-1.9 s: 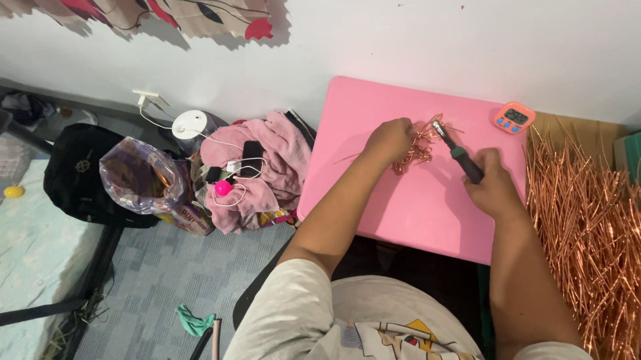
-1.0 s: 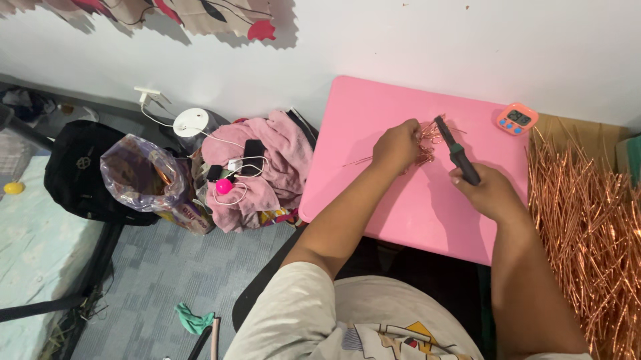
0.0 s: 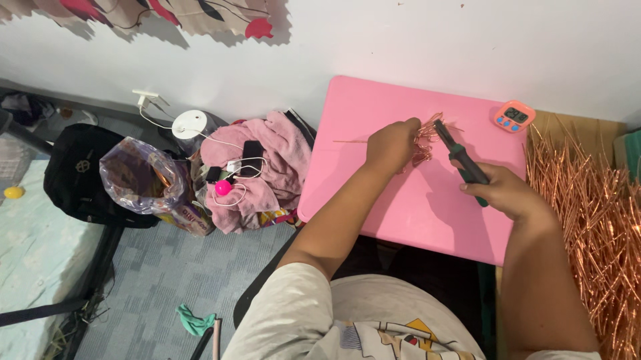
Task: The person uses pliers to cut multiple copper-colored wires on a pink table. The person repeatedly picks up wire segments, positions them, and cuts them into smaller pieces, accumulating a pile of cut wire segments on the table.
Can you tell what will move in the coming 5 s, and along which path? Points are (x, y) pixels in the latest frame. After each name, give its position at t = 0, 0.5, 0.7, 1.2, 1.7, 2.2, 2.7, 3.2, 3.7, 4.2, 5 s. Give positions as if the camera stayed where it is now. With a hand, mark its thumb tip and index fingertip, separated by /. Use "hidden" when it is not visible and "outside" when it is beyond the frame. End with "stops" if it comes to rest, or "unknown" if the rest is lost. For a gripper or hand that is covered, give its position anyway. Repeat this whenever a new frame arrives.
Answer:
green-handled pliers: (459, 155) (454, 152) (450, 153) (452, 153) (455, 151) (457, 157) (453, 159) (448, 163) (448, 159) (448, 151) (452, 146)
copper wire strand: (401, 137) (400, 138) (399, 139) (403, 143) (403, 142) (408, 131) (411, 128) (410, 125) (410, 131) stops
left hand: (413, 138)/(413, 135) (420, 148)/(413, 133) (418, 150)/(411, 137) (416, 144)/(416, 139) (414, 135)/(414, 136) (415, 125)/(416, 124) (416, 126)/(420, 122) (415, 122)/(416, 120) (414, 123)/(415, 123) (414, 124)/(415, 124) (414, 126)/(414, 136)
right hand: (462, 190)/(454, 165) (456, 188)/(453, 179) (453, 189)/(458, 184) (445, 182)/(456, 177) (452, 182)/(455, 158) (458, 181)/(447, 171) (467, 183)/(443, 172) (457, 192)/(440, 178) (446, 184)/(444, 173) (446, 177)/(445, 168) (453, 168)/(475, 158)

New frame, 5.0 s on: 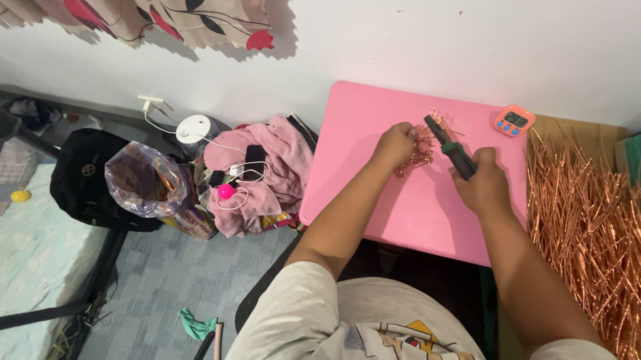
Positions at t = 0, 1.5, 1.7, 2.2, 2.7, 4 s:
green-handled pliers: (452, 150) (458, 163) (454, 167) (458, 154) (464, 158) (452, 155)
left hand: (414, 130)/(414, 140) (428, 129)/(431, 140) (424, 131)/(427, 137) (415, 133)/(416, 132) stops
right hand: (453, 172)/(474, 162) (470, 184)/(465, 190) (457, 186)/(458, 190) (458, 177)/(472, 178) (463, 184)/(461, 178) (445, 182)/(453, 183)

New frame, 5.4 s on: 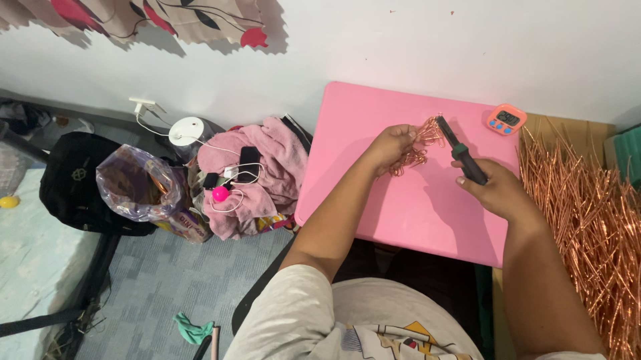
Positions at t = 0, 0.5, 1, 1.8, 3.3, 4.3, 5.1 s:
green-handled pliers: (461, 151) (455, 150) (438, 168) (456, 149) (444, 148) (441, 157) (442, 156)
copper wire strand: (415, 133) (415, 132) (420, 132) (410, 110) (408, 133) stops
left hand: (413, 133)/(423, 137) (416, 133)/(417, 140) (422, 129)/(417, 132) (403, 120)/(405, 123) (410, 132)/(419, 139) (405, 131)/(404, 140) (408, 131)/(406, 140)
right hand: (457, 182)/(455, 166) (451, 178)/(460, 180) (445, 186)/(441, 188) (449, 174)/(445, 163) (445, 170)/(459, 163) (445, 185)/(444, 181) (448, 180)/(448, 169)

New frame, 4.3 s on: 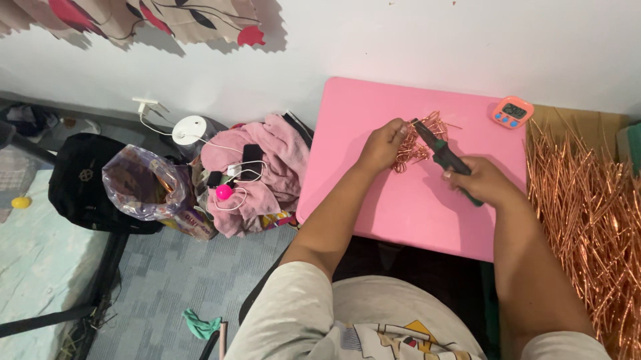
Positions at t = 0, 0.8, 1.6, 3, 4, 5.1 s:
green-handled pliers: (443, 153) (444, 153) (437, 147) (446, 173) (439, 174) (450, 151)
copper wire strand: (405, 125) (407, 127) (408, 125) (411, 135) (411, 139) (412, 133)
left hand: (406, 128)/(405, 136) (408, 128)/(407, 137) (409, 128)/(406, 137) (404, 145)/(422, 125) (418, 143)/(425, 140) (398, 130)/(396, 132)
right hand: (447, 181)/(446, 177) (450, 177)/(450, 165) (431, 175)/(447, 168) (456, 188)/(452, 192) (460, 188)/(446, 192) (470, 176)/(458, 168)

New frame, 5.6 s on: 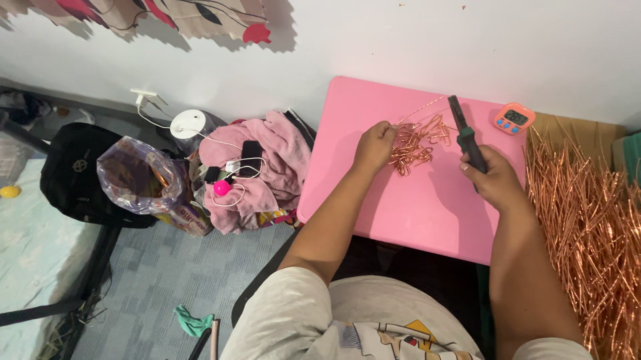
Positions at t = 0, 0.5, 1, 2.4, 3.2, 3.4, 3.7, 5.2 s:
green-handled pliers: (467, 136) (457, 140) (455, 144) (454, 143) (459, 148) (454, 150) (443, 150) (440, 130)
copper wire strand: (413, 113) (413, 122) (411, 122) (406, 136) (414, 129) (414, 123) (406, 122) hidden
left hand: (395, 127)/(391, 138) (399, 133)/(399, 144) (394, 130)/(393, 145) (399, 142)/(402, 150) (408, 135)/(411, 144) (410, 135)/(410, 145) (410, 135)/(414, 133) (431, 150)/(420, 148)
right hand: (461, 166)/(463, 161) (453, 170)/(459, 163) (454, 162)/(453, 158) (455, 166)/(472, 152) (450, 158)/(445, 152) (446, 164)/(443, 157) (438, 164)/(440, 161) (453, 155)/(450, 149)

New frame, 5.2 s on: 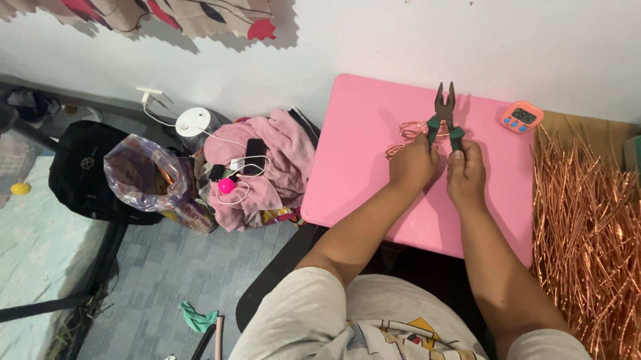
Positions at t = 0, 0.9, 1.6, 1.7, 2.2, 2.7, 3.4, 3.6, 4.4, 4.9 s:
green-handled pliers: (445, 127) (444, 135) (443, 139) (443, 139) (441, 137) (437, 139) (464, 135) (455, 148) (447, 146) (453, 147)
left hand: (435, 148)/(424, 146) (438, 156)/(428, 159) (444, 159)/(425, 150) (441, 156)/(425, 152) (441, 158)/(423, 150) (439, 152)/(429, 145) (405, 121)/(411, 126) (402, 119)/(408, 125) (404, 123)/(408, 130) (396, 127)/(400, 133)
right hand: (457, 152)/(455, 147) (453, 149)/(448, 153) (456, 150)/(452, 157) (455, 149)/(451, 157) (451, 144)/(446, 149) (437, 163)/(441, 142) (465, 174)/(459, 145) (466, 184)/(452, 156) (463, 182)/(451, 153) (469, 183)/(457, 153)

